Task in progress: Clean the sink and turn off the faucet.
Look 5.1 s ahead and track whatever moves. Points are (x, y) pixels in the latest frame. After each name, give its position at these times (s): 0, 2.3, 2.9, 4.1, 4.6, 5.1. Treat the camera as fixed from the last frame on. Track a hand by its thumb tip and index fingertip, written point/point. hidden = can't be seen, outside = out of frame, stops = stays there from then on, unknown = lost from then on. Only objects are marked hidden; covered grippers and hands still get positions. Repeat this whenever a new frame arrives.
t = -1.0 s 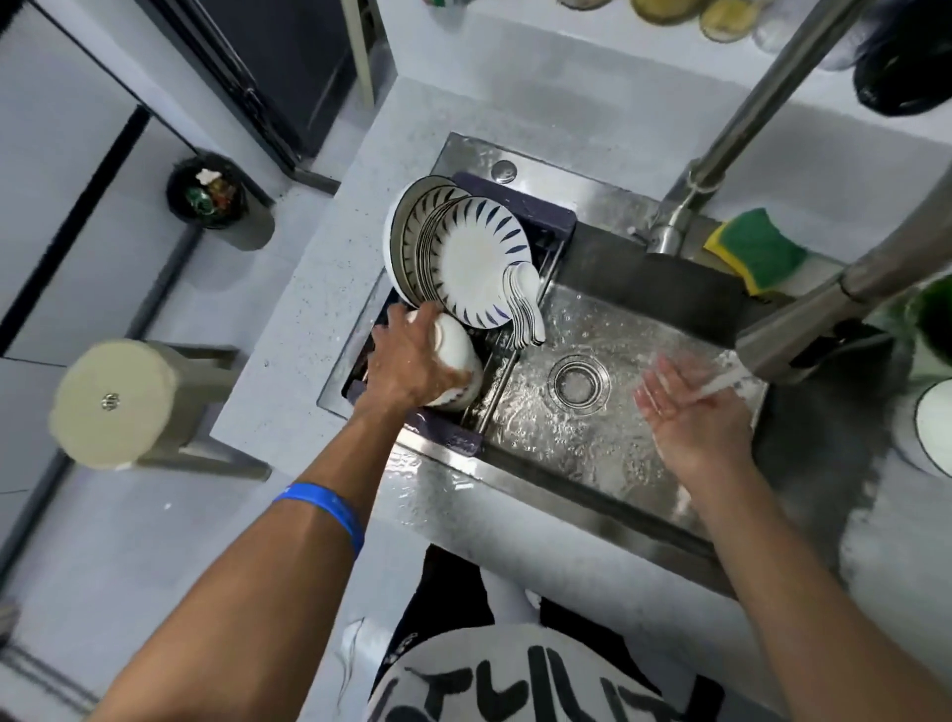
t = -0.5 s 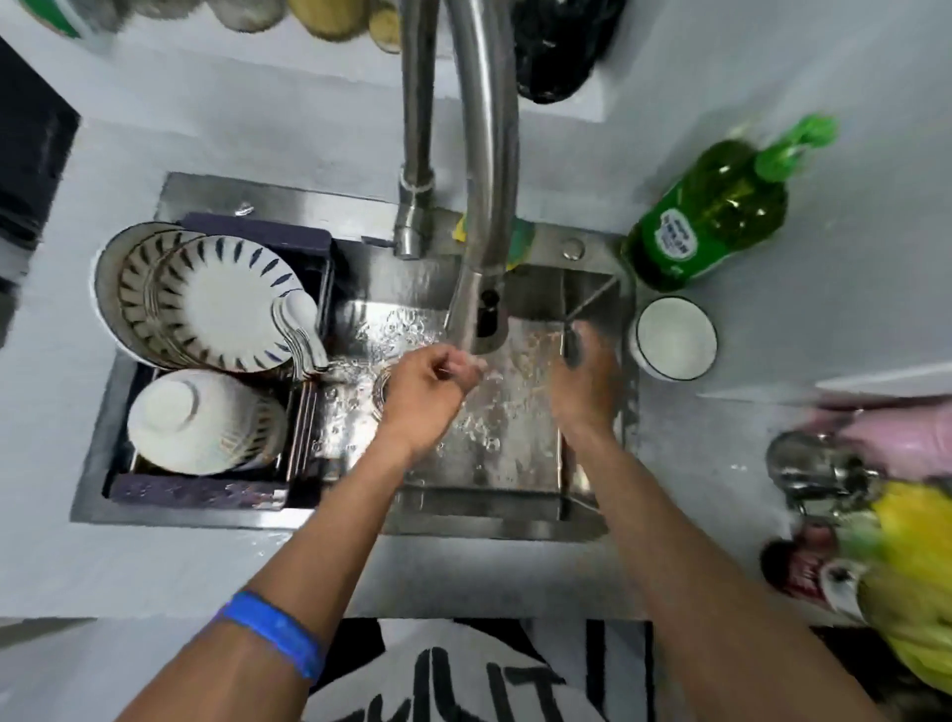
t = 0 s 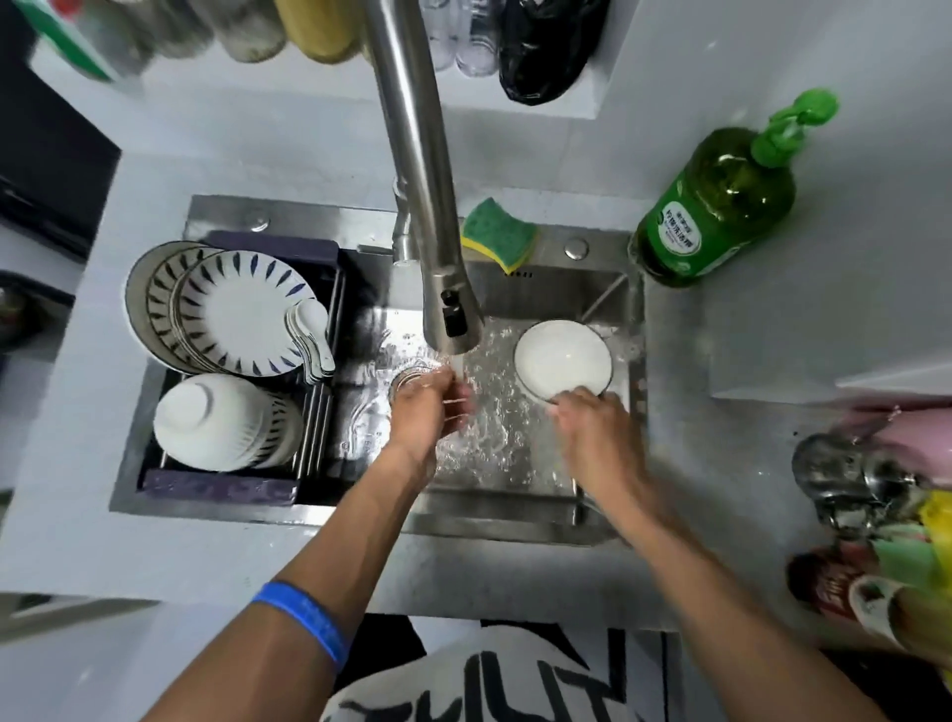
white ribbed bowl: (562, 362) (207, 410) stops
green and yellow sponge: (498, 234) (498, 234) (529, 279) (663, 305) (623, 458) (620, 453)
steel pull-out faucet spray head: (451, 310) (479, 298) (501, 296) (584, 302) (570, 329) (564, 335)
left hand: (446, 376)/(467, 380) (489, 332)/(463, 268) (523, 314)/(501, 274) (617, 329)/(587, 299) (596, 370)/(581, 330) (592, 380)/(580, 339)

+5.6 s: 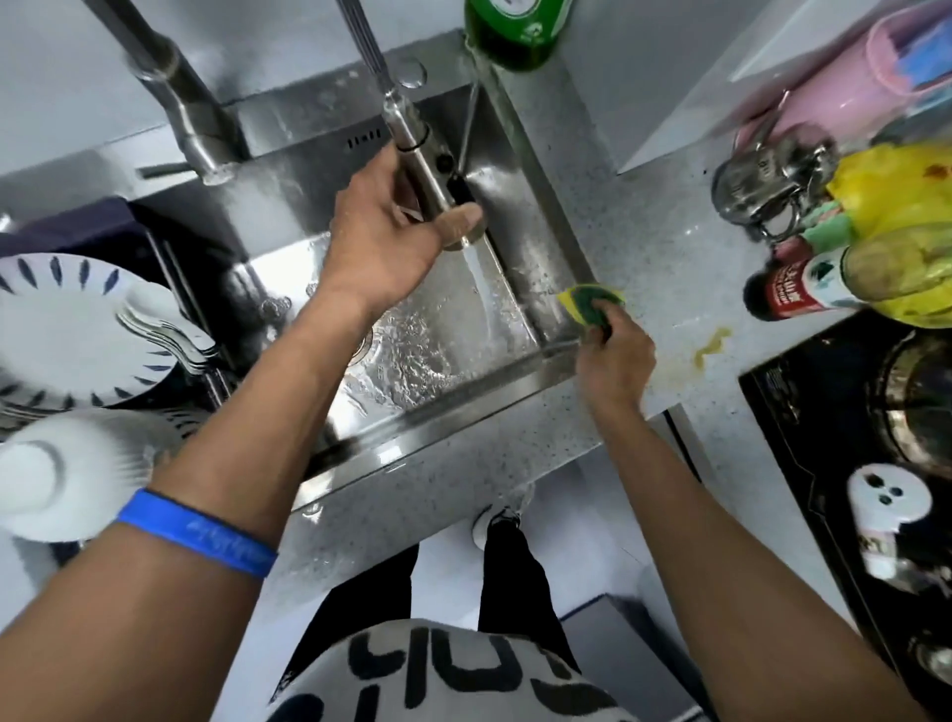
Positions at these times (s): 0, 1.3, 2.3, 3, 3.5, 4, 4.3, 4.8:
green and yellow sponge: (591, 305) (579, 351) (334, 352) (389, 329) (334, 107) (358, 99) stops
steel pull-out faucet spray head: (434, 176) (413, 214) (349, 249) (341, 220) (349, 212) (319, 223) (196, 261) outside
left hand: (483, 211)/(445, 170) (465, 256)/(433, 218) (379, 288)/(354, 226) (382, 255)/(347, 200) (387, 233)/(352, 181) (357, 252)/(304, 191) (260, 307)/(185, 278) (203, 476)/(186, 453)
right hand: (587, 337)/(584, 313) (560, 365)/(578, 333) (312, 271)/(298, 274) (374, 266)/(354, 268) (353, 129)/(315, 55) (311, 248)/(283, 221) (140, 243)/(209, 267) outside

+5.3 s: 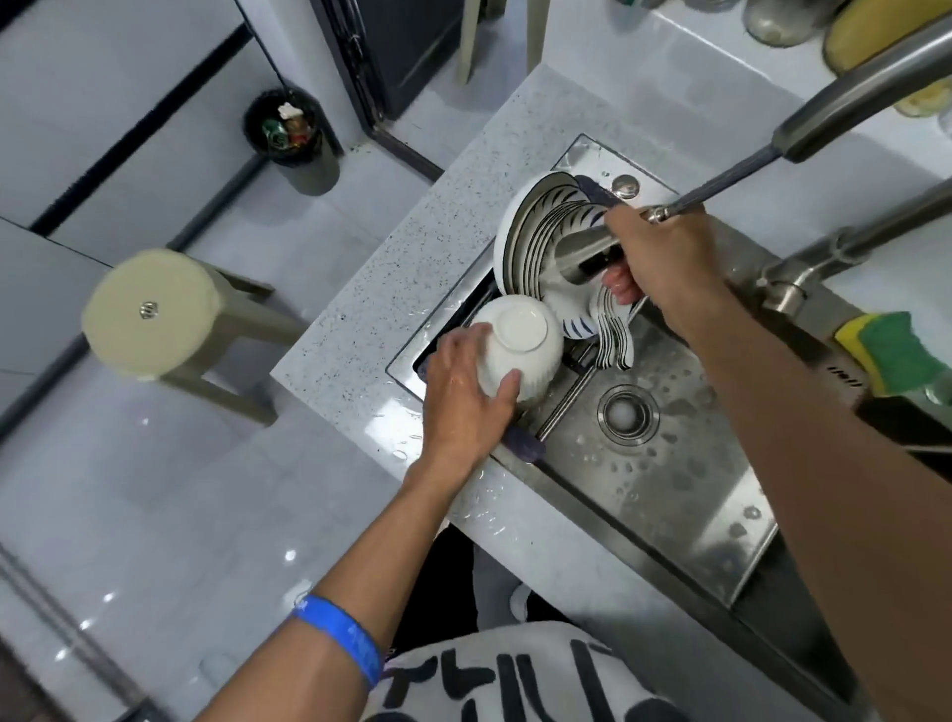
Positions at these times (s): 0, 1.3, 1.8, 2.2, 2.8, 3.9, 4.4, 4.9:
steel pull-out faucet spray head: (598, 249) (869, 431) (879, 519) (802, 534) (678, 417) (917, 410) stops
left hand: (524, 375)/(489, 327) (623, 471)/(624, 442) (622, 479)/(633, 455) (601, 476)/(611, 451) (585, 463)/(594, 440) (772, 389)/(775, 404) unknown
right hand: (615, 220)/(605, 249) (865, 423)/(866, 422) (861, 487)/(886, 507) (793, 500)/(805, 522) (690, 413)/(690, 420) (755, 390)/(738, 386) unknown

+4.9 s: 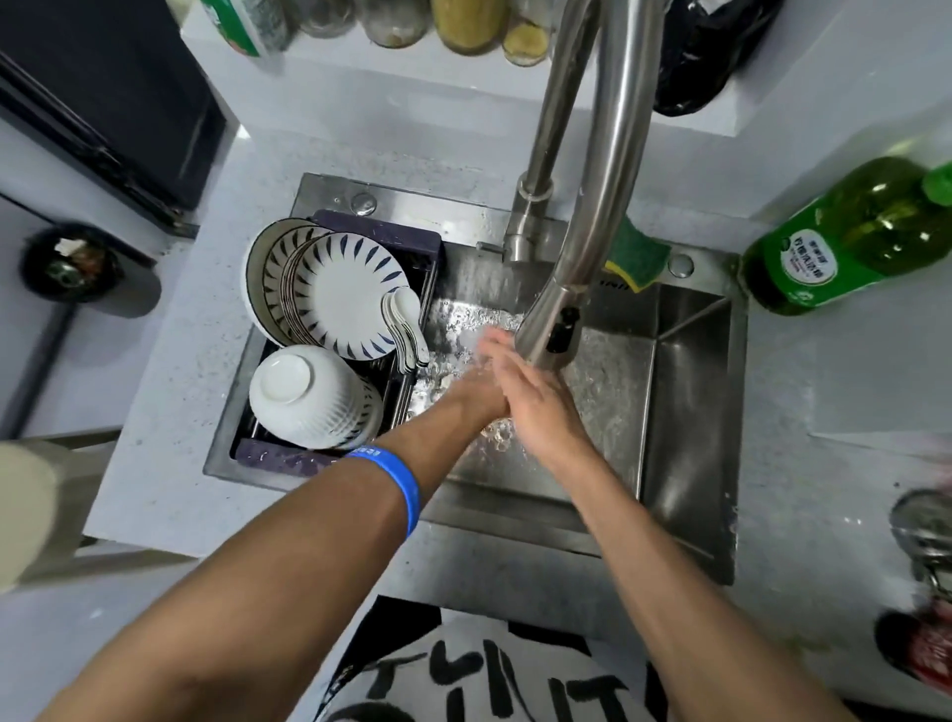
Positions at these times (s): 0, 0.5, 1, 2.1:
thin steel faucet lever: (489, 247) (489, 247) (483, 257) (508, 227)
right hand: (527, 339)/(499, 344) (511, 304)/(501, 305) (550, 340)/(528, 330) (523, 429)/(537, 403)

